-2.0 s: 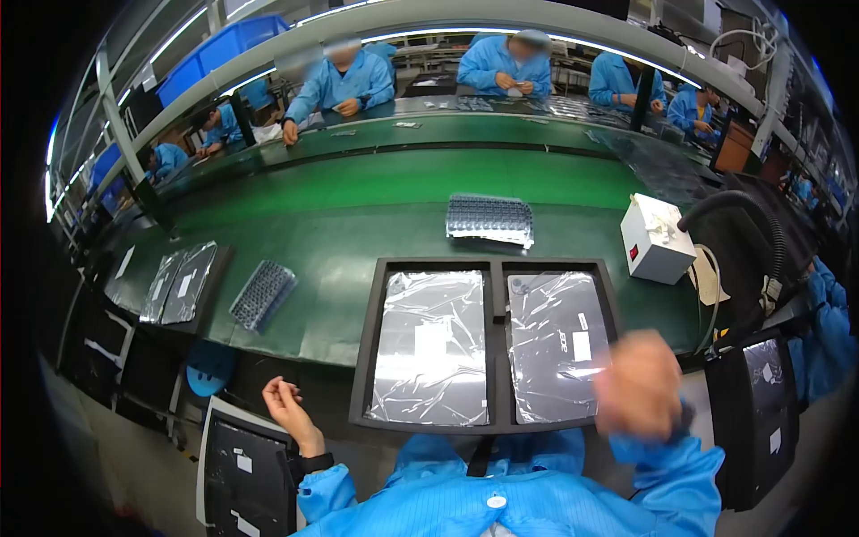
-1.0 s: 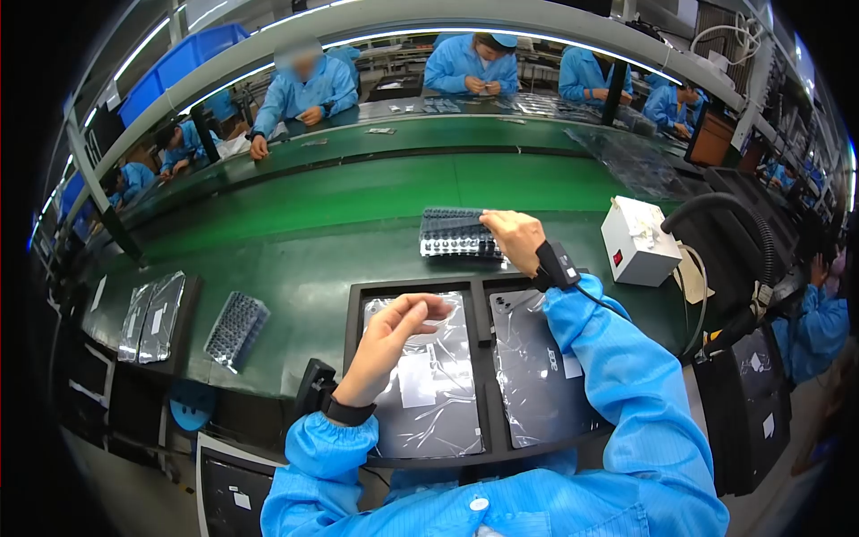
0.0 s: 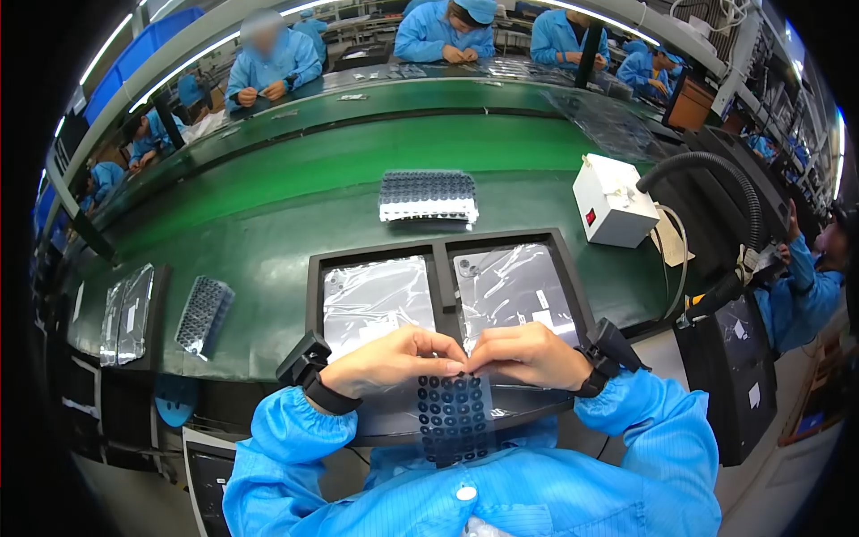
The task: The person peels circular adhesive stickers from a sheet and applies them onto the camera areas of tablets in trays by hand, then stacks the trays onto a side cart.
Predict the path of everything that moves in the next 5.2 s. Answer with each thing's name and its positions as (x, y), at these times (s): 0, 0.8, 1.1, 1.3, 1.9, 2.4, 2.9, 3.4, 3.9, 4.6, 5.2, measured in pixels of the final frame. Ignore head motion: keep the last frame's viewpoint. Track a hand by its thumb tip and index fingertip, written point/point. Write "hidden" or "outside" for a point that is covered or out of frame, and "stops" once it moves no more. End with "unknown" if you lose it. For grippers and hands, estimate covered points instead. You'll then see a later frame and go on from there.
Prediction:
clear sheet of black ring stickers: (454, 411) (360, 324) (361, 343) (355, 370) (341, 377) (341, 376) (349, 373) (347, 376) (349, 375) (345, 374) (362, 379)
small black ring sticker: hidden (450, 315) (448, 322) (410, 309) (338, 282) stops
small black ring sticker: hidden hidden hidden hidden hidden hidden hidden (345, 333) (328, 277) stops
left hand: (459, 370)/(466, 374) (331, 277)/(329, 273) (332, 301)/(330, 294) (336, 324)/(336, 312) (339, 344)/(342, 321) (338, 343)/(341, 321) (338, 333)/(338, 319) (337, 335)/(339, 318) (340, 338)/(341, 319) stops
right hand: (483, 375)/(470, 366) (467, 320)/(451, 323) (454, 316)/(443, 332) (384, 276)/(378, 268) (340, 283)/(342, 279) (360, 296)/(338, 285) (362, 331)/(341, 293) (361, 339)/(352, 327) (332, 276)/(334, 273) (337, 283)/(332, 278) (419, 234)/(390, 221)

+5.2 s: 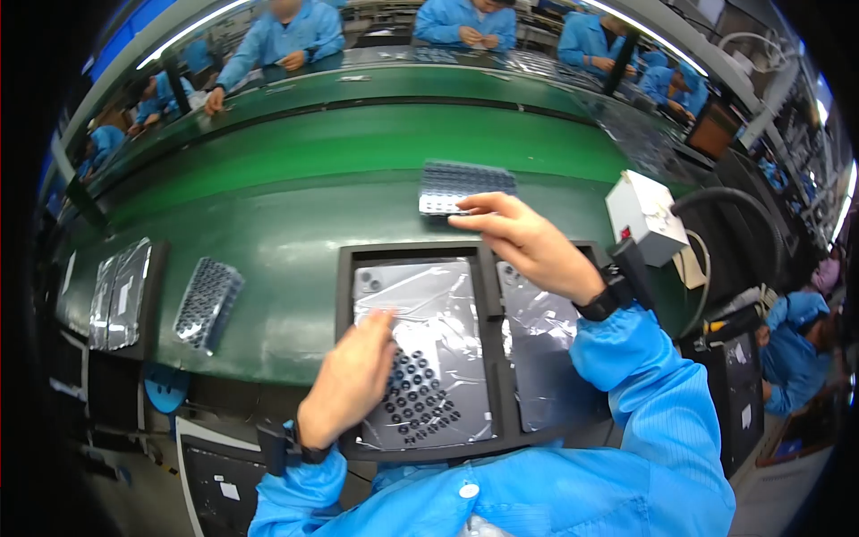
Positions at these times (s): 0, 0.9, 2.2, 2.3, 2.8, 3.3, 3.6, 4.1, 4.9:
clear sheet of black ring stickers: (416, 397) (373, 443) outside outside outside (221, 476) (499, 409) (692, 407) (662, 417)
black foam tray with two tablets: (491, 346) (494, 348) (232, 533) (239, 529) (240, 525) (223, 487) stops
black foam tray with two tablets: (741, 385) (741, 385) (741, 385) (741, 385) (741, 385) (741, 385) (741, 385) (732, 387) (718, 408)
black foam tray with two tablets: hidden hidden hidden hidden hidden (717, 403) (717, 403) (713, 400) (709, 420)
black foam tray with two tablets: hidden hidden hidden hidden hidden (702, 408) (702, 408) (699, 405) (698, 426)
left hand: (385, 347)/(387, 319) (310, 415)/(318, 419) outside outside outside (186, 491)/(190, 486) (461, 373)/(467, 373) (695, 374)/(693, 376) (672, 390)/(668, 385)
right hand: (486, 241)/(457, 225) (627, 339)/(626, 309) (238, 471)/(221, 448) (243, 466)/(230, 443) (256, 466)/(252, 446) (359, 455)/(347, 435) (633, 409)/(625, 401) (718, 485)/(706, 477) (694, 504)/(693, 492)

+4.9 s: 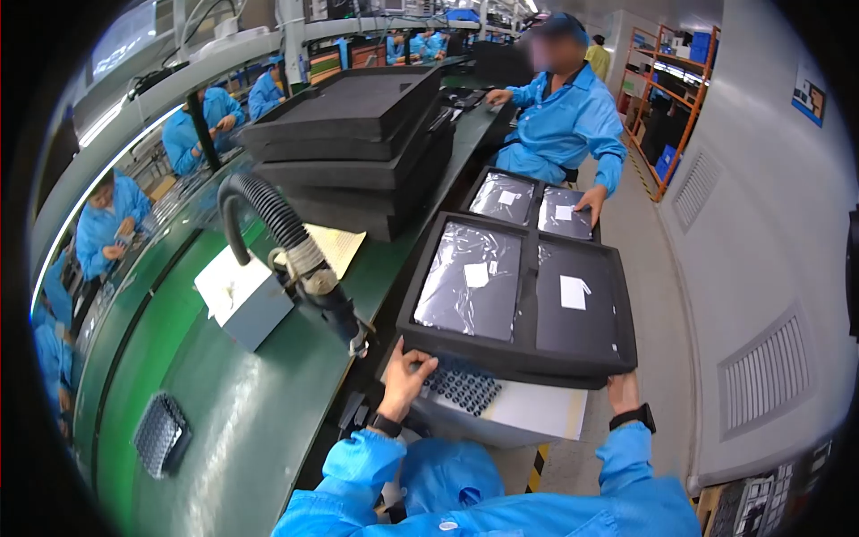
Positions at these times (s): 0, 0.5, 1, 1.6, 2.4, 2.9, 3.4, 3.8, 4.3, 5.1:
clear sheet of black ring stickers: (462, 387) (421, 434) (479, 463) outside outside outside (245, 503) (255, 515) outside (269, 535)
black foam tray with two tablets: (523, 293) (520, 341) (553, 377) (243, 479) (245, 523) stops
black foam tray with two tablets: (518, 325) (453, 392) stops
black foam tray with two tablets: (515, 341) (510, 397) hidden hidden hidden hidden hidden hidden hidden hidden
small black ring sticker: hidden hidden hidden hidden hidden (215, 507) (229, 469) (223, 451) (207, 475) (209, 476)
left hand: (437, 362)/(432, 358) (402, 391)/(402, 389) (453, 445)/(448, 436) outside (208, 535)/(208, 530) (212, 508)/(222, 501) (205, 480)/(195, 470) (219, 487)/(214, 480) (253, 508)/(242, 497) (237, 504)/(227, 497)
right hand: (625, 356)/(612, 347) (644, 353)/(624, 357) (659, 396)/(655, 396) (436, 434)/(438, 364) (210, 529)/(185, 508) (219, 509)/(210, 504) (232, 468)/(224, 461) (224, 453)/(222, 446) (207, 475)/(207, 470) (222, 491)/(205, 478)

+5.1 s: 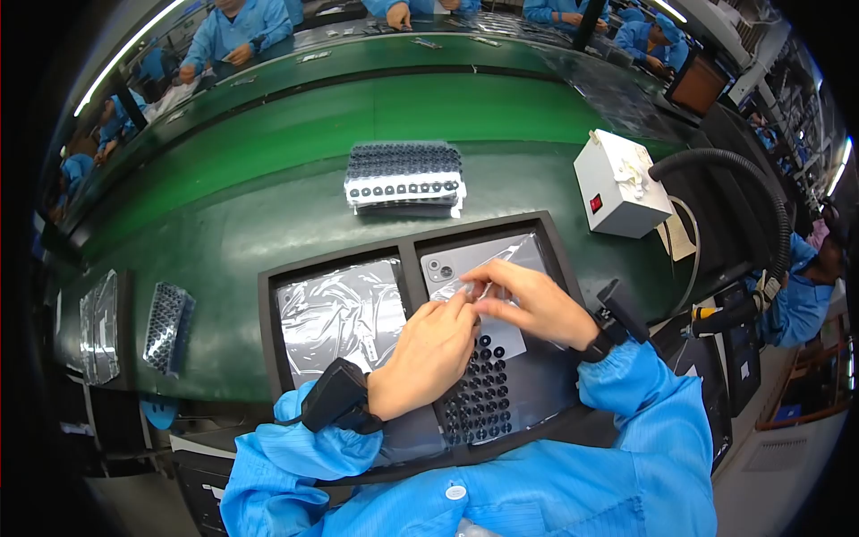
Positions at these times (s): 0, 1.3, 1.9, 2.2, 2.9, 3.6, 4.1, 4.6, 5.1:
clear sheet of black ring stickers: (478, 392) (470, 400) (380, 399) (352, 416) (347, 408) (329, 351) (337, 411) stops
small black ring sticker: hidden hidden hidden hidden (344, 374) (332, 287) (281, 298) (280, 298) hidden
left hand: (472, 334)/(472, 319) (466, 339)/(466, 325) (347, 359)/(348, 361) (313, 375)/(320, 380) (313, 359)/(322, 361) (288, 301)/(287, 296) (316, 360)/(311, 345) (316, 358)/(310, 352) (312, 363)/(308, 348)
right hand: (479, 311)/(469, 279) (435, 263)/(436, 257) (373, 341)/(341, 290) (364, 393)/(327, 362) (358, 373)/(347, 363) (345, 287)/(343, 279) (287, 294)/(290, 291) (288, 296)/(286, 289) (312, 315)/(298, 303)

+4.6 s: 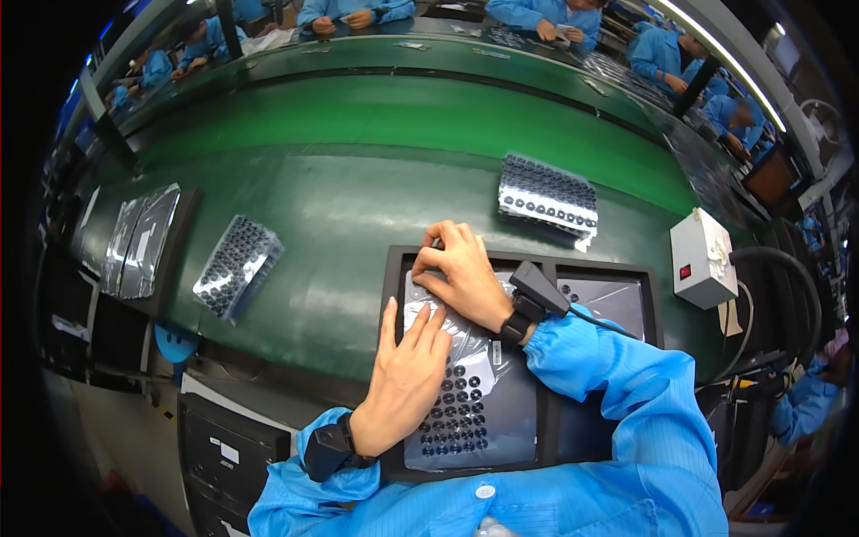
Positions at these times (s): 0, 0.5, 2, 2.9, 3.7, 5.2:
clear sheet of black ring stickers: (454, 411) (451, 413) (477, 418) (419, 423) (421, 439) (440, 499)
black foam tray with two tablets: (542, 362) (542, 362) (542, 362) (542, 362) (542, 362) (533, 382)
small black ring sticker: (416, 279) hidden (420, 281) (420, 281) (420, 281) (389, 304)
small black ring sticker: hidden hidden (484, 363) (428, 291) (439, 293) (405, 328)
left hand: (443, 350)/(440, 343) (437, 355)/(439, 338) (469, 358)/(469, 368) (424, 355)/(422, 345) (387, 383)/(386, 381) (374, 471)/(381, 471)
right hand: (420, 279)/(422, 272) (441, 305)/(428, 289) (483, 370)/(485, 352) (430, 286)/(437, 281) (541, 300)/(519, 273) (661, 411)/(669, 380)

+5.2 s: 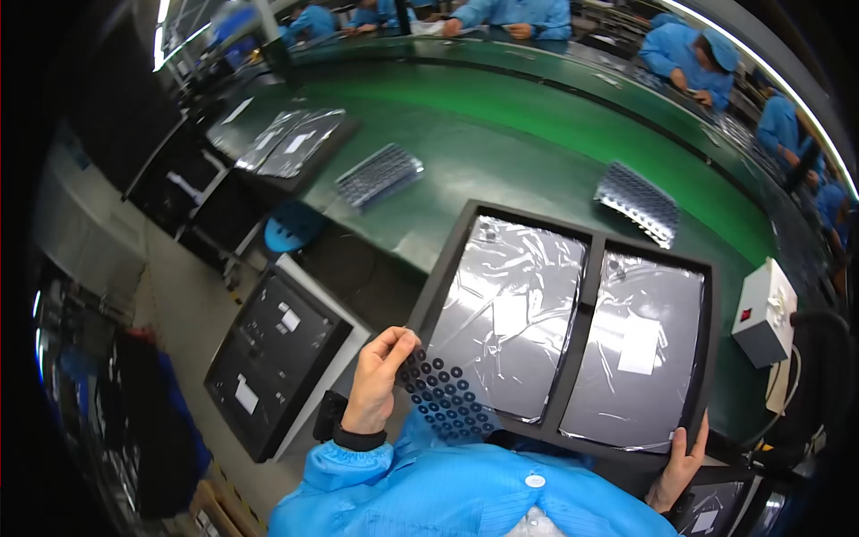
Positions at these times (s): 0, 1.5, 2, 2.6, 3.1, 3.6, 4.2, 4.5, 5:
clear sheet of black ring stickers: (447, 396) (237, 367) (574, 428) (667, 500) (646, 505) (622, 533) (592, 474) (449, 370) (593, 357)
black foam tray with two tablets: (573, 333) (274, 335) stops
black foam tray with two tablets: (711, 506) (711, 506) (711, 506) outside outside outside (700, 534) (609, 350) (636, 326)
left hand: (411, 338)/(416, 344) (229, 358)/(237, 363) (588, 403)/(594, 398) (683, 483)/(678, 486) (680, 510)/(677, 504) (670, 527)/(662, 528) (607, 428)/(606, 425) (452, 296)/(452, 303) (639, 325)/(627, 323)
right hand: (678, 428)/(697, 403) (373, 356)/(376, 327) (584, 435)/(588, 420) outside outside outside outside (685, 438)/(707, 418) (689, 374)/(703, 338)

